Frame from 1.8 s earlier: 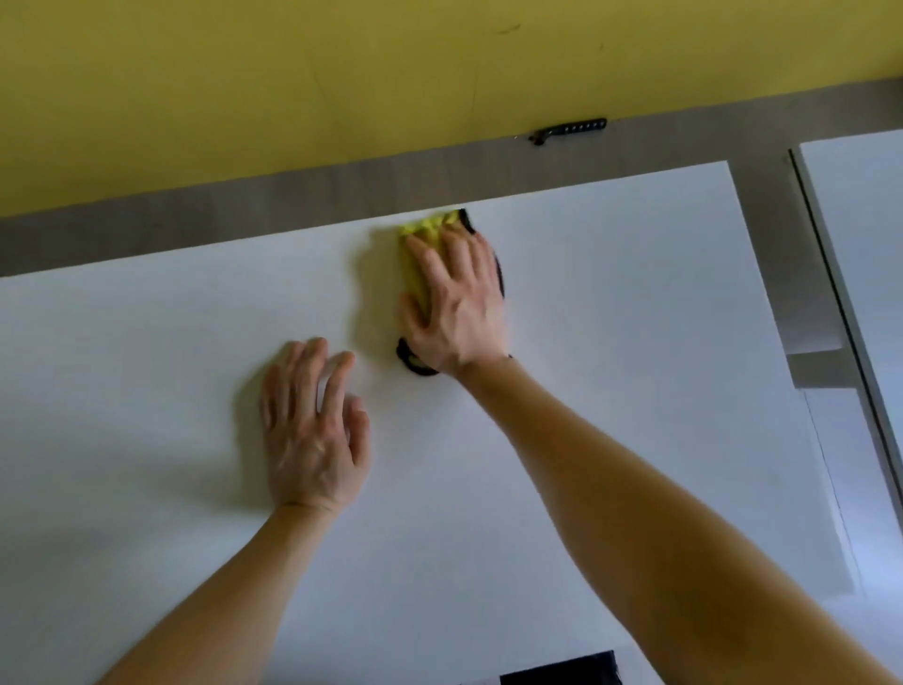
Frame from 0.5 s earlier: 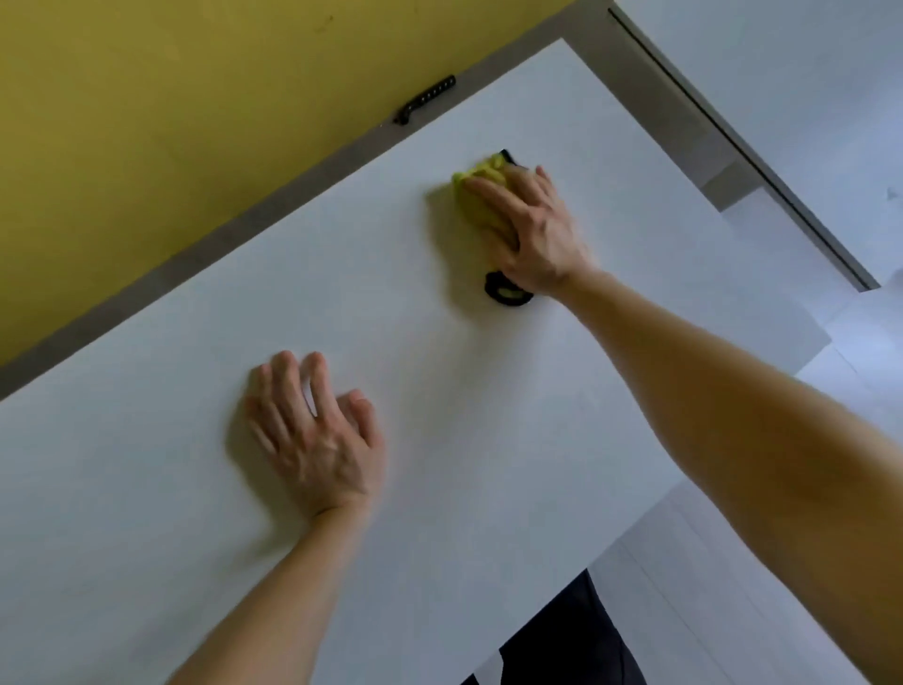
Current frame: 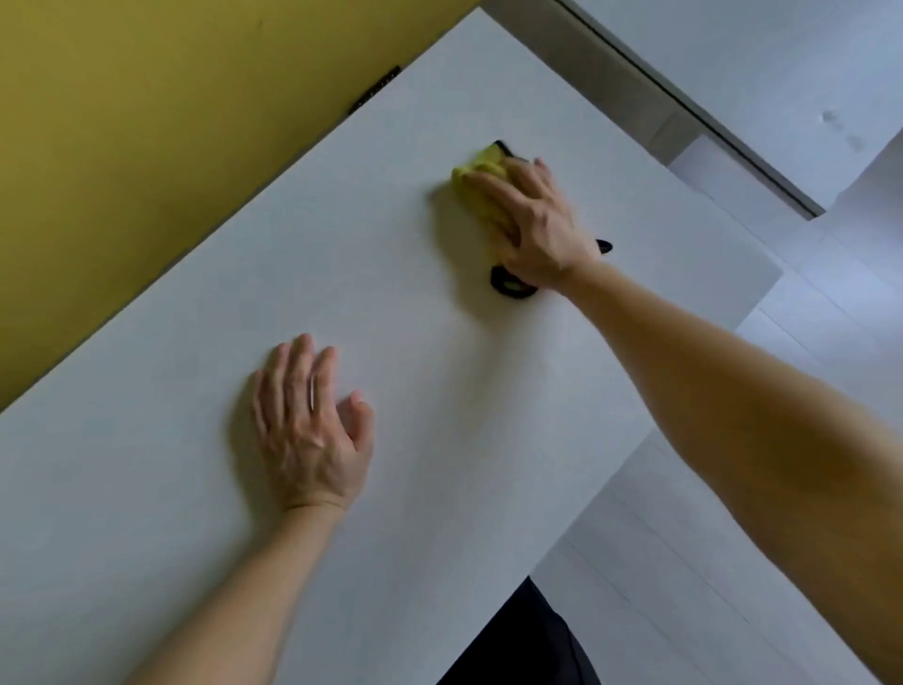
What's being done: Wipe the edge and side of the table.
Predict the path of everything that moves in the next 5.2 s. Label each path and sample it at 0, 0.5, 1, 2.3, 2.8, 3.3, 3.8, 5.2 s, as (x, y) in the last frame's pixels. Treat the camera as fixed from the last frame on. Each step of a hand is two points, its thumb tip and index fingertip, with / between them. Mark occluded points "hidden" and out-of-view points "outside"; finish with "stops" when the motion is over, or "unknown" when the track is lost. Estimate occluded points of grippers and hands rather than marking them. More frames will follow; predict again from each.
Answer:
yellow cloth with black trim: (505, 212) (458, 405) (654, 299) (475, 484) (542, 431) (722, 266) (732, 258) (609, 182)
left hand: (344, 387)/(322, 347) (326, 385)/(321, 347) (383, 397)/(359, 349) (361, 392)/(356, 346) (408, 378)/(396, 332) (476, 331)/(468, 282) (480, 331)/(471, 280) (472, 334)/(458, 280)
right hand: (495, 229)/(475, 172) (431, 447)/(421, 370) (606, 312)/(636, 252) (475, 521)/(438, 471) (516, 455)/(513, 391) (682, 262)/(724, 217) (709, 245)/(755, 212) (597, 205)/(580, 151)

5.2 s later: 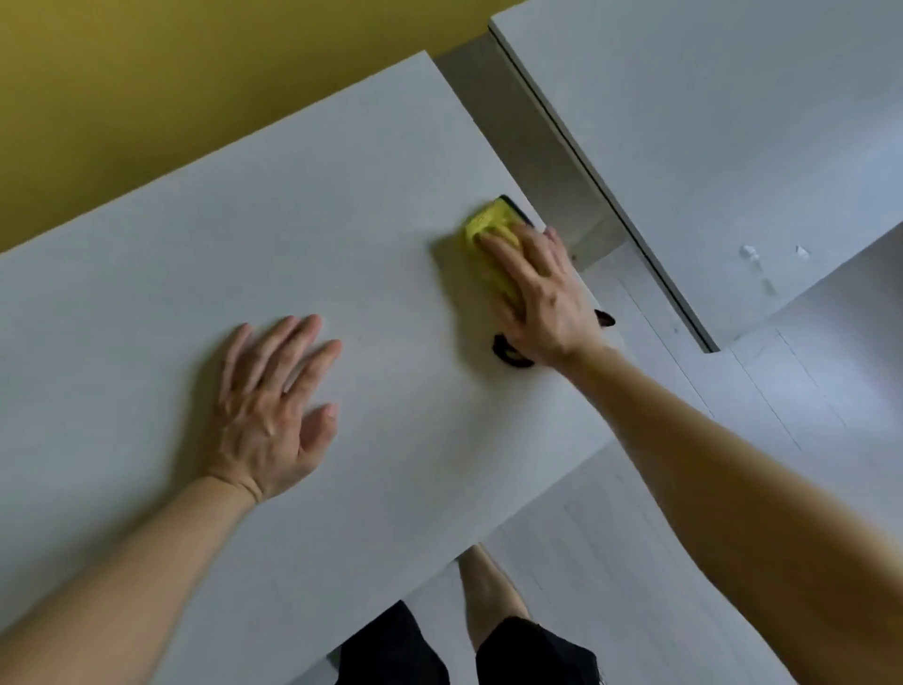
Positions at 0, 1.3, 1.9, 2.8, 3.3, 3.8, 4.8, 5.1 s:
yellow cloth with black trim: (512, 268) (339, 339) (372, 212) (239, 181) (212, 186) (480, 217) (396, 80) (448, 143)
left hand: (329, 395)/(330, 335) (258, 364)/(216, 313) (259, 357)/(210, 307) (259, 356)/(209, 306) (259, 360)/(210, 305) (369, 234)/(327, 193) (354, 225)/(312, 179) (373, 245)/(331, 196)
right hand: (496, 288)/(489, 230) (353, 387)/(289, 342) (363, 234)/(328, 201) (241, 210)/(195, 164) (193, 221)/(149, 173) (460, 248)/(438, 191) (383, 95)/(372, 38) (439, 165)/(432, 109)

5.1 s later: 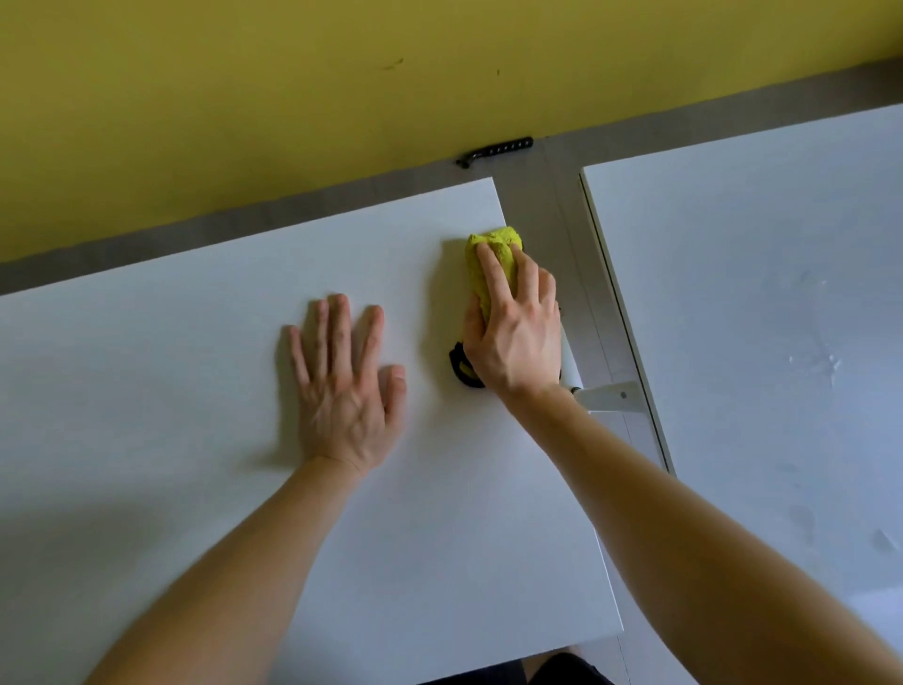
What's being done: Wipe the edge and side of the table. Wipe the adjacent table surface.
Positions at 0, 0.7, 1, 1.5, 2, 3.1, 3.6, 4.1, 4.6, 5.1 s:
yellow cloth with black trim: (497, 285) (501, 420) (492, 471) (522, 469) (452, 496) (299, 518) (301, 496) (388, 479) (418, 445) (398, 494)
left hand: (389, 363)/(364, 307) (422, 405)/(398, 346) (428, 457)/(484, 368) (497, 496)/(483, 418) (403, 506)/(431, 380) (194, 436)/(203, 431) (302, 485)/(285, 441) (389, 539)/(396, 462) (296, 415)/(328, 368) (334, 473)/(305, 432)
right hand: (480, 304)/(492, 249) (501, 442)/(498, 374) (503, 479)/(489, 432) (579, 447)/(570, 428) (485, 436)/(464, 426) (377, 552)/(440, 521) (302, 476)/(328, 479) (372, 506)/(470, 407) (555, 441)/(504, 420) (467, 462)/(455, 424)

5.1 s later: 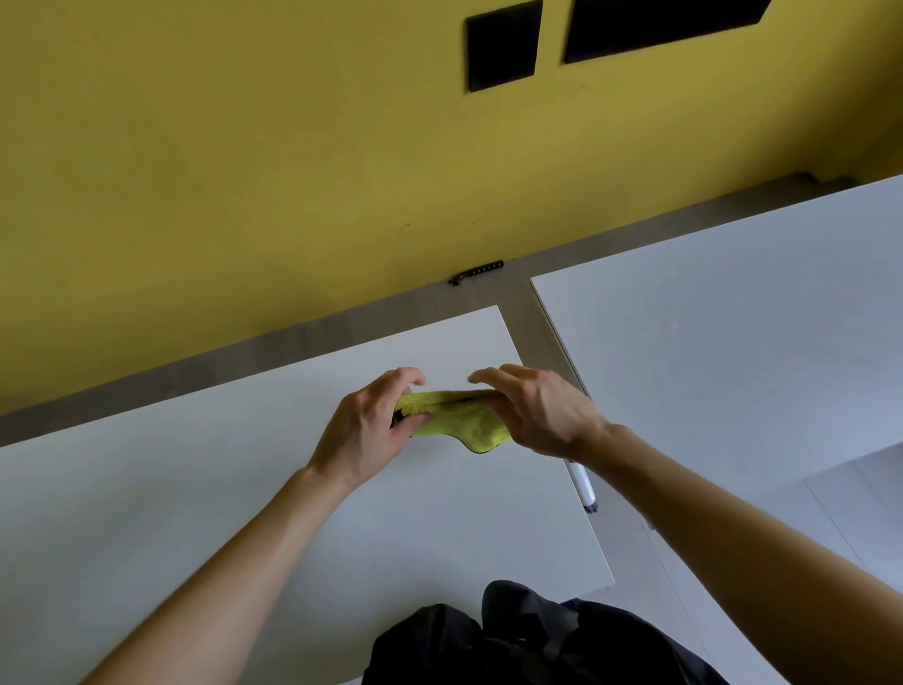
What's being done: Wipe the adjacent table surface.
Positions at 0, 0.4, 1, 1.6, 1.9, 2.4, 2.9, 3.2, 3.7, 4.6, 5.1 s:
yellow cloth with black trim: (457, 419) (457, 432) (466, 446) (505, 389) (528, 392) (523, 386) (528, 403) (495, 328) (494, 322) (565, 484) (526, 396)
left hand: (425, 417)/(415, 393) (449, 413)/(426, 413) (455, 402)/(458, 390) (459, 372)/(460, 353) (461, 379)/(461, 350) (460, 383)/(460, 348) (462, 380)/(462, 348) (463, 380)/(462, 350) (463, 380)/(461, 350) (466, 378)/(463, 356) (506, 550)/(499, 438)
right hand: (486, 396)/(479, 387) (478, 402)/(489, 416) (467, 466)/(467, 437) (500, 420)/(507, 384) (502, 408)/(525, 369) (512, 397)/(529, 365) (516, 409)/(535, 364) (486, 332)/(499, 295) (486, 313)/(493, 291) (553, 486)/(570, 444) (516, 399)/(536, 368)

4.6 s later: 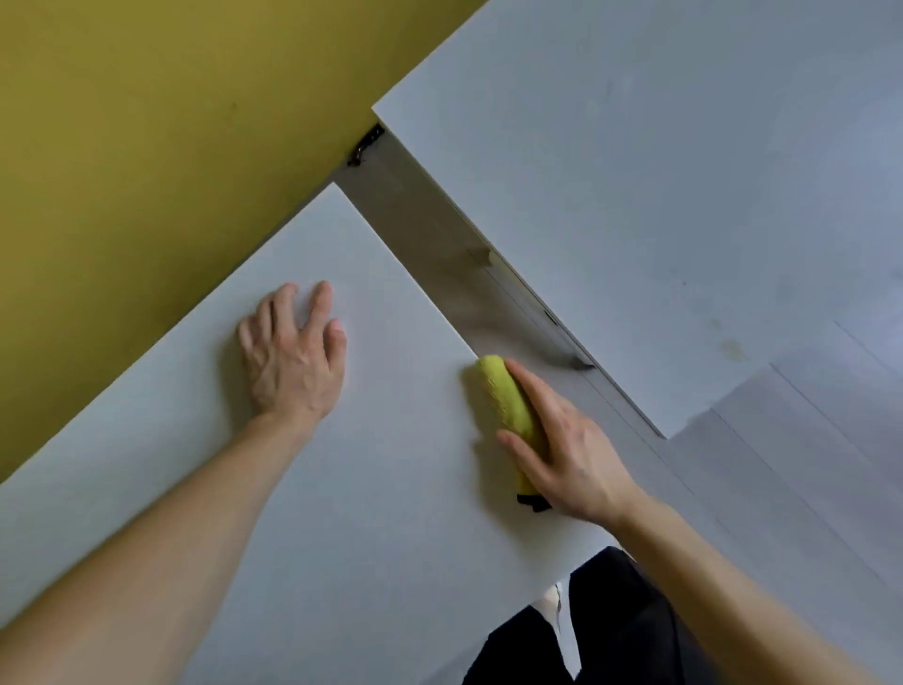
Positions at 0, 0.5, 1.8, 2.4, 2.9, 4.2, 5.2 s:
yellow cloth with black trim: (515, 421) (428, 305) (487, 382) (540, 569) (558, 508) (505, 545) outside
left hand: (331, 315)/(318, 281) (463, 533)/(401, 389) (438, 508)/(373, 362) (433, 529)/(425, 445) (395, 551)/(425, 514) (389, 543)/(422, 510) (314, 628)/(350, 591)
right hand: (498, 430)/(509, 356) (412, 317)/(430, 255) (468, 381)/(492, 352) (549, 558)/(618, 549) (562, 510)/(629, 492) (490, 544)/(566, 532) outside

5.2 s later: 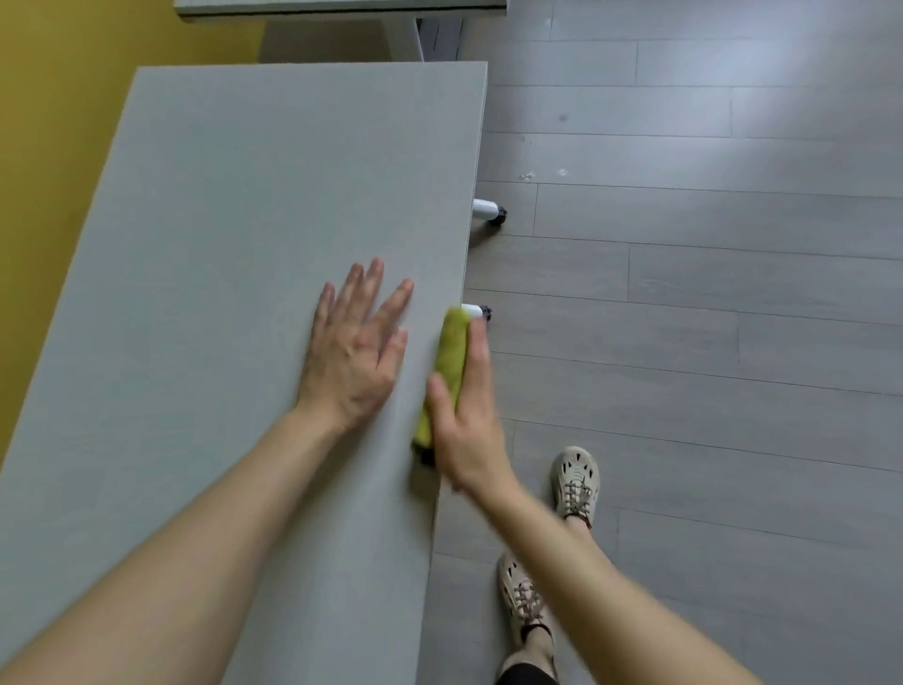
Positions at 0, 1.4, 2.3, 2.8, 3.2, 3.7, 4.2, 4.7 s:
yellow cloth with black trim: (446, 379) (456, 261) (446, 353) (425, 490) outside outside (408, 633) (413, 604)
left hand: (400, 327)/(404, 277) (384, 431)/(384, 376) (381, 430)/(373, 384) (363, 633)/(370, 568) outside/(365, 634) stops
right hand: (431, 371)/(471, 313) (445, 265)/(478, 202) (432, 361)/(469, 298) (414, 493)/(450, 420) outside outside/(421, 681) (399, 645)/(439, 568) (398, 621)/(440, 539)

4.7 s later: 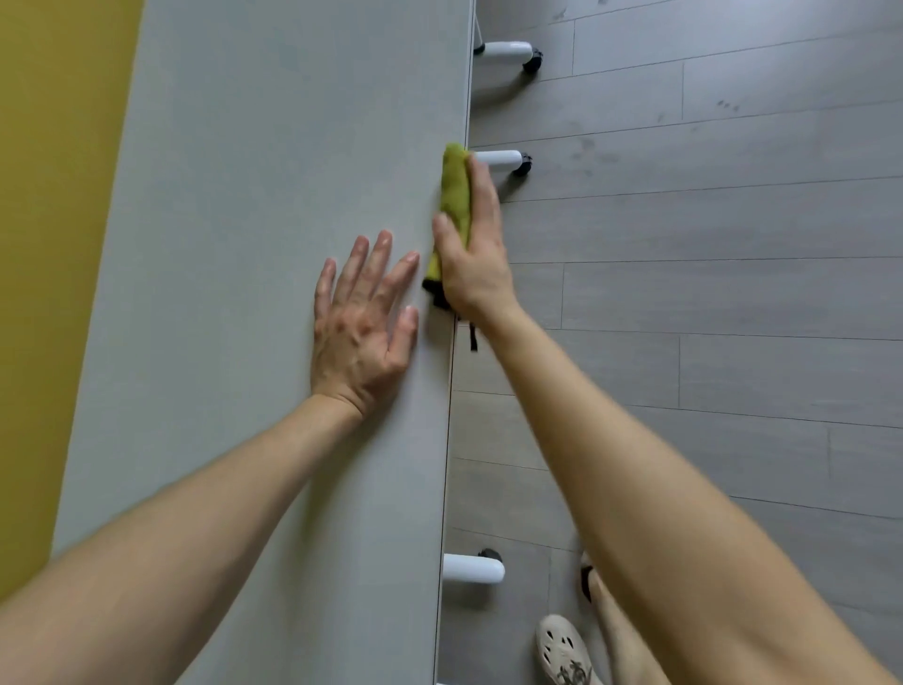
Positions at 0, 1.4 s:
yellow cloth with black trim: (451, 219) (448, 386)
left hand: (409, 304)/(407, 248) (390, 595)/(395, 532)
right hand: (438, 217)/(472, 158) (428, 397)/(466, 325)

